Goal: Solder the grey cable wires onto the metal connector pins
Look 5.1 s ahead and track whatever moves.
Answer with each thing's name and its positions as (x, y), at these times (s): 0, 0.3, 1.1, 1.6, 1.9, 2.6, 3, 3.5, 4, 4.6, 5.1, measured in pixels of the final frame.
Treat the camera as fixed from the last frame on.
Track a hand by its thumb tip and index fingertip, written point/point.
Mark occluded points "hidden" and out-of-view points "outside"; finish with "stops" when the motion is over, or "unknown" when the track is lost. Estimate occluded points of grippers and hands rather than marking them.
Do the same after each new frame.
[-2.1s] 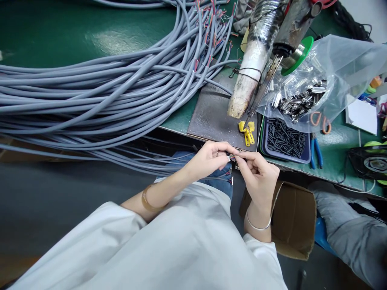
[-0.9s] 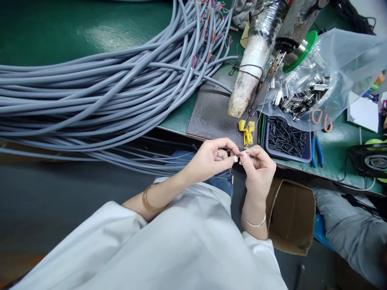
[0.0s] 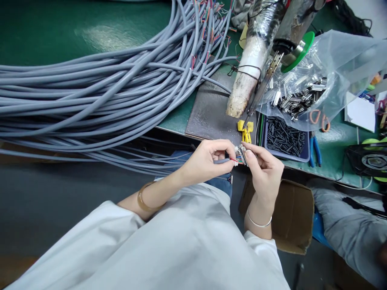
grey cable with coloured wires: (221, 161) (220, 145) (222, 137) (223, 133) (223, 133) (222, 136) (221, 137) stops
metal pin connector: (242, 154) (242, 147) (240, 130) (242, 127) (241, 127) (240, 128) (242, 133) (241, 132) (241, 130) (243, 127) (244, 128)
left hand: (236, 165)/(234, 166) (239, 150)/(228, 150) (239, 137)/(229, 136) (239, 132)/(230, 133) (239, 134)/(231, 134) (237, 136)/(231, 137) (238, 142)/(230, 141) (238, 140)/(231, 139) (237, 136)/(233, 137) (237, 134)/(232, 136) (238, 136)/(235, 138)
right hand: (245, 152)/(241, 145) (281, 160)/(293, 149) (244, 145)/(245, 149) (245, 140)/(247, 144) (244, 140)/(247, 144) (243, 141)/(245, 144) (282, 155)/(288, 150) (245, 146)/(246, 146) (246, 140)/(248, 141) (245, 139)/(246, 141) (244, 137)/(246, 138)

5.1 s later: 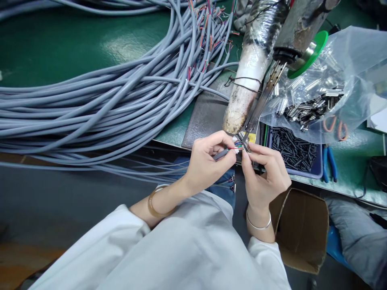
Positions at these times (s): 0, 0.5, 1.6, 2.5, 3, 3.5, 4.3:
grey cable with coloured wires: (220, 155) (221, 156) (215, 175) (212, 171) (214, 166) (218, 156) (217, 154)
metal pin connector: (243, 143) (242, 152) (242, 163) (236, 168) (236, 160) (240, 146) (239, 145)
left hand: (237, 152)/(233, 154) (238, 160)/(230, 158) (231, 175)/(233, 175) (224, 178)/(220, 177) (230, 170)/(224, 167) (234, 152)/(232, 155) (232, 151)/(232, 152)
right hand: (244, 152)/(245, 155) (252, 166)/(255, 168) (267, 172)/(268, 172) (289, 205)/(303, 198) (240, 171)/(242, 176) (243, 159)/(243, 165) (240, 157)/(241, 162)

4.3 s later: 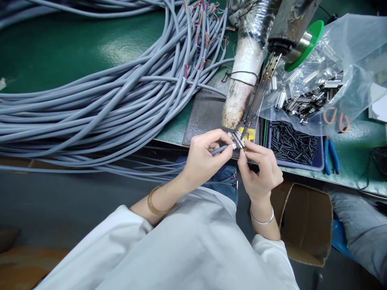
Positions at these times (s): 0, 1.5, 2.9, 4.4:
grey cable with coloured wires: (218, 151) (218, 149) (217, 168) (224, 190)
metal pin connector: (239, 140) (237, 139) (244, 163) (248, 208)
left hand: (233, 146)/(232, 148) (230, 145)/(235, 148) (227, 168)/(232, 165) (237, 201)/(240, 201)

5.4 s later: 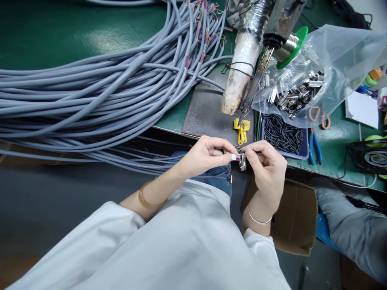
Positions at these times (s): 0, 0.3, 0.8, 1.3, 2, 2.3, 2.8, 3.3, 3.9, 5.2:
grey cable with coloured wires: (221, 154) (221, 154) (217, 158) (218, 152) (215, 139) (216, 138) (217, 133) (218, 135) stops
metal pin connector: (242, 161) (243, 162) (241, 164) (241, 148) (236, 135) (236, 131) (237, 126) (234, 130) stops
small black sleeve: (243, 150) (242, 150) (234, 153) hidden hidden hidden hidden hidden hidden hidden
left hand: (237, 160)/(238, 158) (235, 160)/(236, 158) (234, 157)/(234, 149) (237, 159)/(230, 158) (232, 142)/(223, 142) (231, 136)/(225, 137) (235, 128)/(230, 130) (233, 134)/(226, 133) (233, 133)/(225, 135) (232, 134)/(228, 136)
right hand: (248, 149)/(244, 152) (247, 149)/(243, 153) (240, 158)/(237, 153) (244, 157)/(241, 147) (263, 152)/(267, 149) (241, 140)/(243, 144) (241, 134)/(243, 135) (239, 139)/(240, 142) (270, 148)/(280, 139) (242, 140)/(242, 141)

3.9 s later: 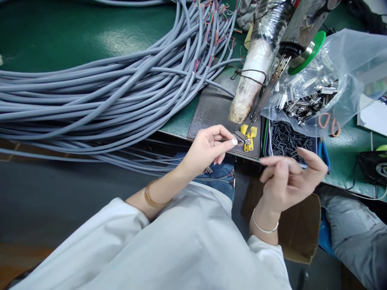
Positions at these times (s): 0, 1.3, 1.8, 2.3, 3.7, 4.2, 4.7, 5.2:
grey cable with coloured wires: (223, 143) (223, 144) (229, 164) (210, 180) stops
metal pin connector: (241, 138) (241, 136) (247, 166) (224, 183) stops
grey cable with coloured wires: hidden hidden hidden hidden (178, 145) (211, 164) (219, 191) (224, 155)
metal pin connector: hidden hidden hidden hidden hidden (306, 165) (266, 164) (252, 146)
left hand: (241, 142)/(231, 143) (239, 142)/(235, 144) (238, 172)/(239, 174) (205, 108)/(206, 101) (190, 142)/(186, 143) (234, 170)/(224, 164) (239, 197)/(227, 190) (244, 155)/(236, 152)
right hand: (280, 161)/(291, 152) (249, 148)/(249, 149) (271, 154)/(275, 156) unknown

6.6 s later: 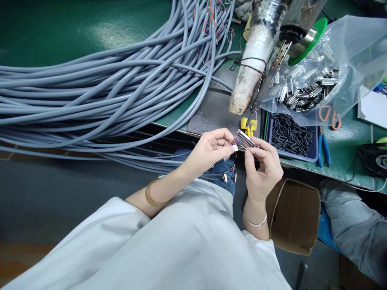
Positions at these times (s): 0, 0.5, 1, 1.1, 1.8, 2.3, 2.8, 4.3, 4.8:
grey cable with coloured wires: (223, 147) (224, 139) stops
metal pin connector: (246, 139) (249, 133) (248, 130) (249, 129) (247, 131) (248, 128) (248, 135) (247, 130) (248, 129)
left hand: (243, 151)/(232, 148) (243, 136)/(235, 137) (242, 134)/(236, 135) (241, 133)/(236, 134) (241, 134)/(235, 134) (240, 132)/(235, 134) (242, 140)/(237, 136) (240, 135)/(235, 134) (240, 135)/(238, 135)
right hand: (248, 153)/(247, 149) (252, 142)/(255, 148) (250, 137)/(251, 142) (249, 137)/(250, 141) (249, 138)/(250, 145) (247, 136)/(248, 140) (249, 144)/(251, 148) (247, 141)/(249, 144) (247, 138)/(249, 142)

